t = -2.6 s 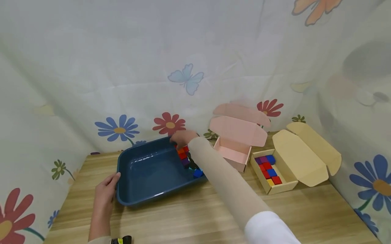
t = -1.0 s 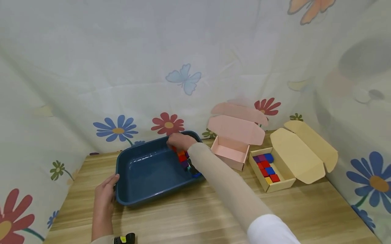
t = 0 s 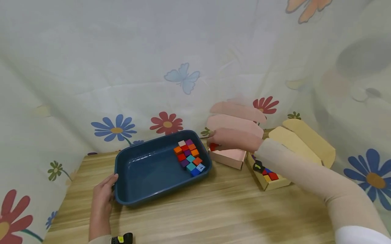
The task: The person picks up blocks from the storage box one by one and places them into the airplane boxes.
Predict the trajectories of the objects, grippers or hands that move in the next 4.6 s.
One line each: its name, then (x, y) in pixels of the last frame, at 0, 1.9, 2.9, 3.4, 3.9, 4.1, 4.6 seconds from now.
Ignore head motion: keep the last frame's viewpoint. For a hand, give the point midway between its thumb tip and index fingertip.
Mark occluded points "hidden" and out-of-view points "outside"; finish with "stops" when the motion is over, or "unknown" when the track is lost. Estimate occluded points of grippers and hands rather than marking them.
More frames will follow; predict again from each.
red block: (213, 146) (270, 162) stops
right hand: (209, 148) (259, 160) (252, 154) (230, 142) (211, 137) (198, 139) (169, 144)

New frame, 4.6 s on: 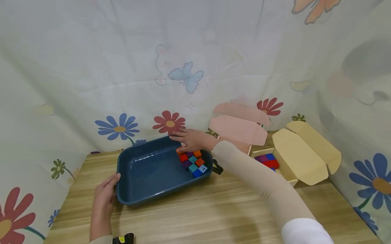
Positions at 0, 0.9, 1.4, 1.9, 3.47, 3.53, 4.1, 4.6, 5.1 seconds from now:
orange block: (179, 151) hidden hidden (186, 147) (276, 164) (276, 166) (280, 175) (282, 178) (285, 179)
right hand: (171, 144) (176, 158) (173, 154) (182, 149) (268, 167) (269, 169) (271, 175) (272, 176) (267, 168)

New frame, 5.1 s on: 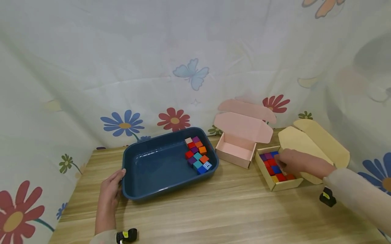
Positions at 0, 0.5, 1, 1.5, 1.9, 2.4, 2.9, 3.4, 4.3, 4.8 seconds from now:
red block: (189, 155) (189, 155) (189, 155) (189, 155) (188, 156) (188, 153) (192, 137) (201, 132) (250, 145) (278, 159)
right hand: (272, 166) (234, 148) (196, 150) (181, 157) (184, 159) (184, 155) (187, 139) (195, 132) (244, 146) (266, 161)

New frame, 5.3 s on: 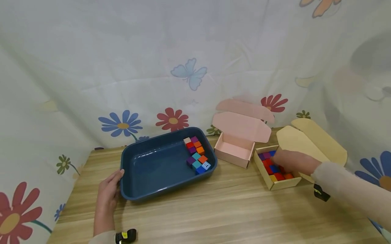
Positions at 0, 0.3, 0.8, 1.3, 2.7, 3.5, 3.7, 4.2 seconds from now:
right hand: (275, 168) (273, 170) (275, 169) (260, 157) (174, 145) (180, 145) (179, 145) (186, 137)

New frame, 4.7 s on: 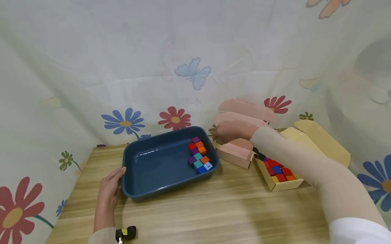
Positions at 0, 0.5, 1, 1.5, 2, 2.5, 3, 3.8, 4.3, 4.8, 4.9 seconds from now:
plain wooden block: (217, 140) (236, 149) (242, 154) hidden hidden hidden hidden hidden hidden hidden hidden
purple block: (192, 160) (192, 160) (192, 160) (192, 160) (192, 160) (192, 160) (191, 160) (189, 160) (200, 148) (216, 140) (219, 140)
right hand: (217, 137) (237, 150) (241, 158) (225, 145) (206, 136) (194, 141) (178, 166) (185, 160) (196, 146) (212, 138) (215, 140)

